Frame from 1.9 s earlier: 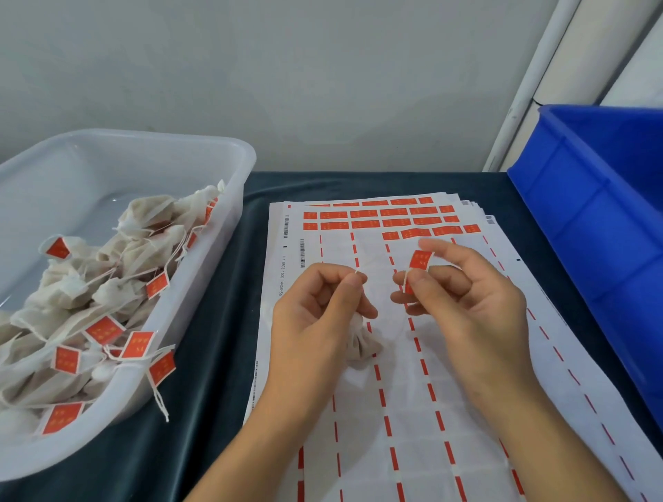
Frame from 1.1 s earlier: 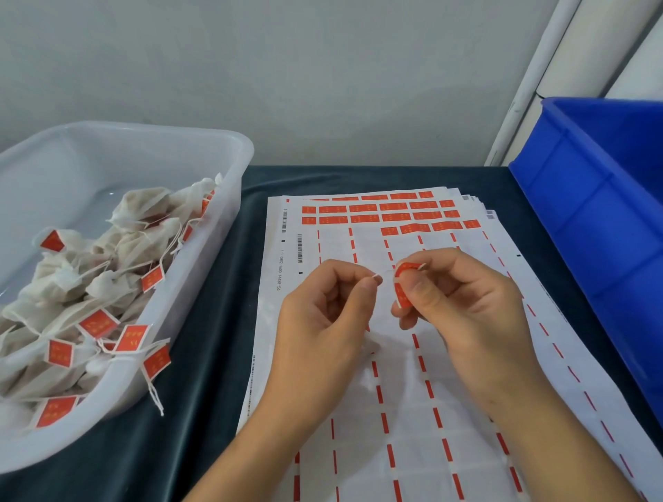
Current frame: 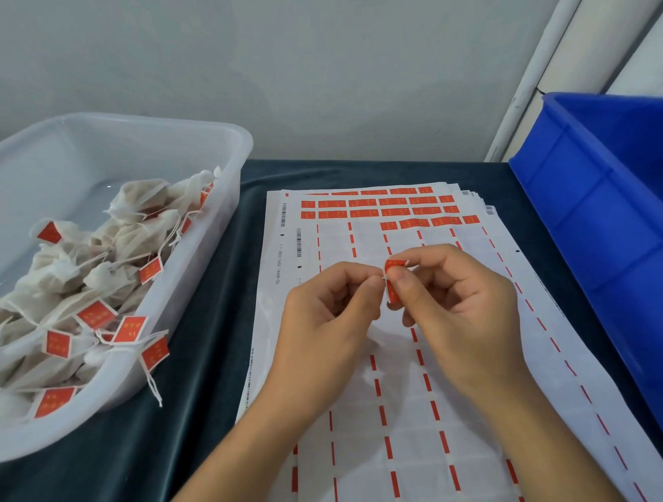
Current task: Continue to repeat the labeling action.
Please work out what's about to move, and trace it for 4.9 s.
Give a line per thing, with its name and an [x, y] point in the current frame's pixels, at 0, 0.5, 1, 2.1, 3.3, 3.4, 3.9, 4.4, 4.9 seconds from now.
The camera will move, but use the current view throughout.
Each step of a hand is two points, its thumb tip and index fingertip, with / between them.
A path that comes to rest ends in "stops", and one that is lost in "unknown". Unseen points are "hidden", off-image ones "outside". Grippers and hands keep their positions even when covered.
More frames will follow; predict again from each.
white tea bag with string: hidden [359, 343] [360, 344] [364, 348] hidden hidden [346, 347] [340, 339] [337, 344]
red sticker label: [393, 281] [373, 268] [372, 275] [379, 275] [378, 271] [382, 279] [383, 285] [380, 286] [377, 289]
left hand: [377, 275]/[398, 290] [361, 268]/[380, 283] [370, 275]/[382, 289] [374, 274]/[381, 285] [386, 282]/[381, 264] [388, 283]/[384, 265] [372, 272]/[388, 286] [360, 264]/[387, 303] [358, 268]/[377, 312]
right hand: [397, 272]/[392, 263] [422, 257]/[405, 235] [389, 278]/[379, 269] [389, 278]/[385, 277] [406, 268]/[395, 272] [408, 266]/[397, 272] [408, 263]/[393, 261] [405, 267]/[391, 267] [401, 270]/[390, 270]

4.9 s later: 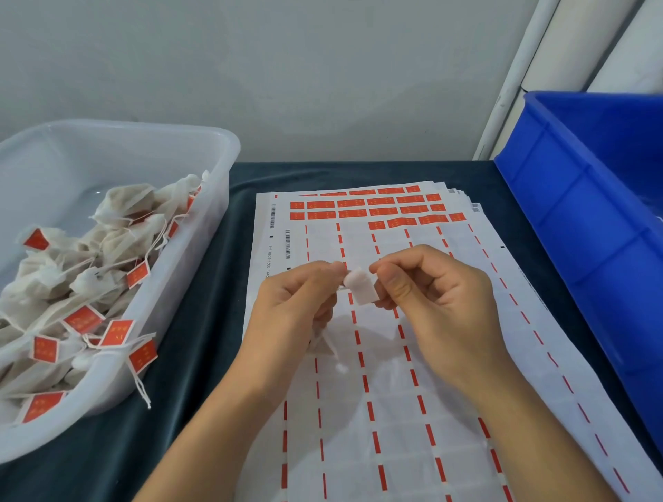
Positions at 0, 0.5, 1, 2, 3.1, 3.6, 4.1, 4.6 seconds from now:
white tea bag with string: [323, 342] [327, 348] [327, 349] [328, 351] [338, 358] [338, 359] [339, 360] hidden
red sticker label: [362, 287] [369, 293] [372, 294] [367, 285] [371, 291] [370, 299] [371, 301] [372, 296]
left hand: [343, 267]/[361, 309] [357, 280]/[377, 300] [359, 280]/[377, 297] [353, 272]/[371, 281] [355, 286]/[360, 288] [362, 286]/[367, 298] [362, 290]/[369, 303] [363, 292]/[364, 288]
right hand: [383, 268]/[373, 268] [387, 265]/[375, 266] [387, 265]/[377, 267] [362, 290]/[365, 256] [375, 277]/[368, 277] [373, 282]/[366, 287] [376, 290]/[371, 295] [377, 285]/[376, 290]

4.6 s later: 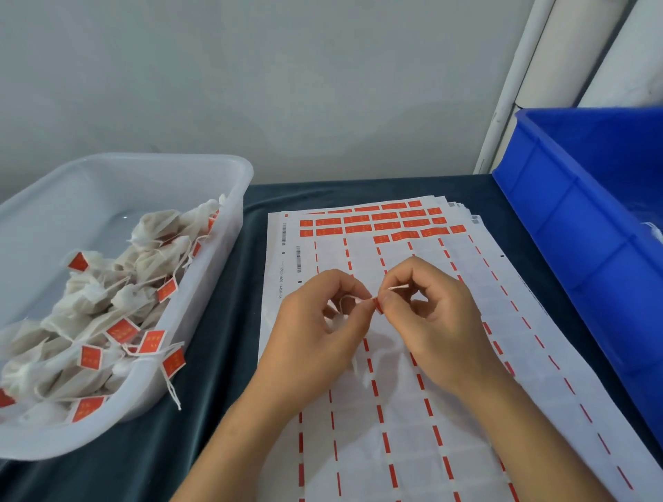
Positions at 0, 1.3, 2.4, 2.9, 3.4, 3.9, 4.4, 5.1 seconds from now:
red sticker label: [377, 304] [112, 269] [148, 260] stops
white tea bag with string: hidden hidden outside outside outside [613, 118] [345, 279] [356, 266]
left hand: [369, 301]/[369, 297] [132, 271]/[123, 261] [426, 302]/[438, 295] [469, 337]/[461, 321] [462, 339]/[458, 324] [414, 297]/[416, 273] [340, 271]/[348, 279] [363, 293]/[363, 244]
right hand: [381, 294]/[381, 299] [132, 403]/[62, 353] [437, 313]/[428, 315] outside outside [629, 70]/[610, 81] [367, 245]/[365, 236] [349, 267]/[357, 249]

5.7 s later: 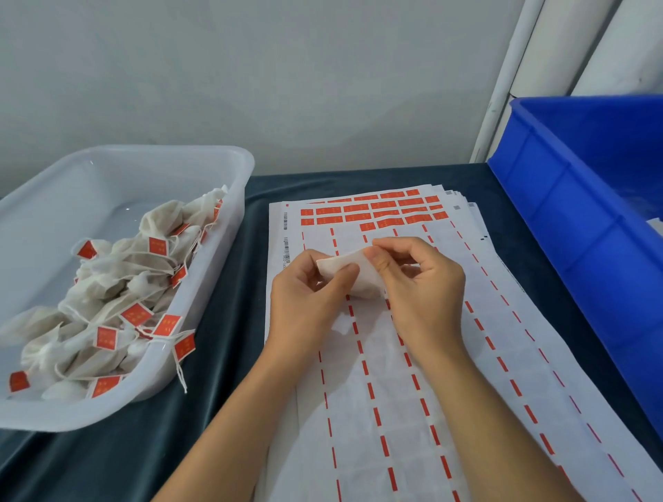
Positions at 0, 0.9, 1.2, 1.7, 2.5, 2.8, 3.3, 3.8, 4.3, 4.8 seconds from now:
white tea bag with string: [352, 274] [365, 279] [384, 281] [350, 280] [351, 288] [352, 287] [361, 286] [340, 277] [351, 276] [355, 284]
left hand: [351, 268]/[344, 269] [371, 265]/[388, 293] [383, 278]/[380, 316] [358, 261]/[366, 286] [348, 260]/[370, 278] [348, 260]/[366, 281] [356, 263]/[380, 281] [338, 253]/[361, 278] [353, 259]/[373, 285] [369, 280]/[371, 287]
right hand: [376, 246]/[378, 236] [409, 236]/[416, 242] [436, 231]/[444, 238] [428, 226]/[422, 215] [379, 246]/[370, 245] [374, 249]/[366, 254] [387, 246]/[382, 253] [365, 256]/[363, 261] [363, 257]/[362, 259] [369, 255]/[370, 256]

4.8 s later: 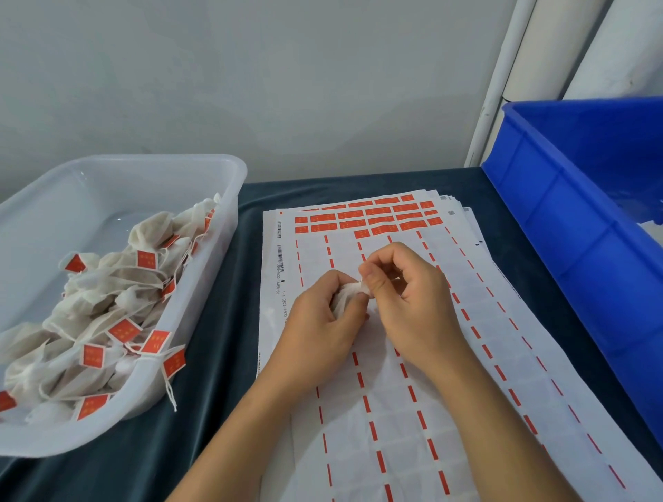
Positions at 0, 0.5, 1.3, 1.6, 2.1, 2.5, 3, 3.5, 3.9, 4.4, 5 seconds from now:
white tea bag with string: [348, 296] [347, 294] [331, 286] [344, 286] [338, 286] [337, 286] [336, 286] [341, 290] [349, 294] [339, 289] [339, 284]
left hand: [363, 289]/[366, 296] [361, 281]/[363, 288] [343, 276]/[353, 287] [350, 272]/[361, 294] [344, 270]/[358, 293] [343, 275]/[359, 292] [348, 278]/[360, 294] [347, 278]/[363, 277] [356, 281]/[370, 290] [342, 278]/[360, 276] [349, 274]/[361, 272]
right hand: [363, 265]/[363, 266] [360, 268]/[359, 271] [347, 277]/[345, 262] [356, 270]/[351, 264] [353, 280]/[350, 272] [348, 288]/[349, 273] [347, 287]/[356, 284] [361, 271]/[365, 271] [379, 261]/[390, 262] [366, 258]/[367, 247] [382, 257]/[369, 244]

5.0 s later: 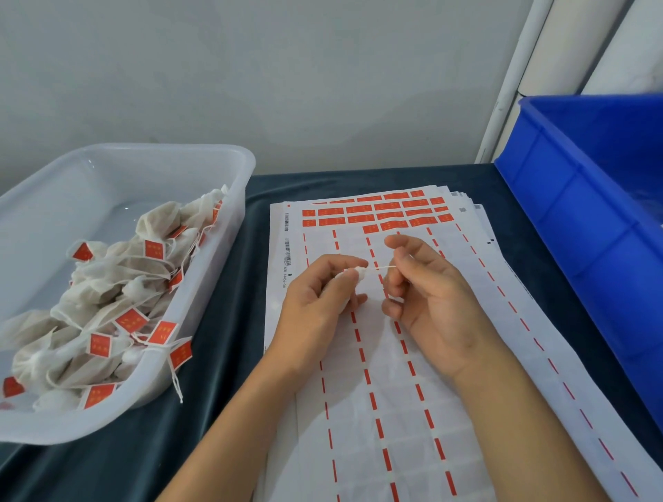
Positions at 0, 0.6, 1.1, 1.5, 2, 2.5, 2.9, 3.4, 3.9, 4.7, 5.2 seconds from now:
white tea bag with string: [348, 279] [344, 299] [343, 314] [352, 302] [354, 301] [354, 301] [353, 303] [352, 304] [352, 304] [352, 305] [345, 309]
red sticker label: [378, 228] [378, 228] [378, 228] [378, 228] [378, 228] [378, 228] [353, 217] [351, 212] [363, 207] [387, 195] [362, 212]
left hand: [358, 269]/[370, 268] [375, 283]/[382, 295] [355, 268]/[362, 280] [351, 262]/[356, 272] [354, 264]/[361, 277] [354, 266]/[361, 277] [354, 264]/[361, 275] [353, 265]/[359, 276] [353, 263]/[359, 275] [350, 266]/[357, 276] [336, 260]/[349, 272]
right hand: [393, 253]/[379, 239] [421, 241]/[412, 218] [406, 221]/[397, 223] [359, 226]/[369, 217] [353, 221]/[374, 221] [350, 219]/[366, 217] [354, 215]/[365, 230] [360, 213]/[367, 234] [365, 209]/[368, 224] [416, 191]/[408, 192] [373, 247]/[367, 235]

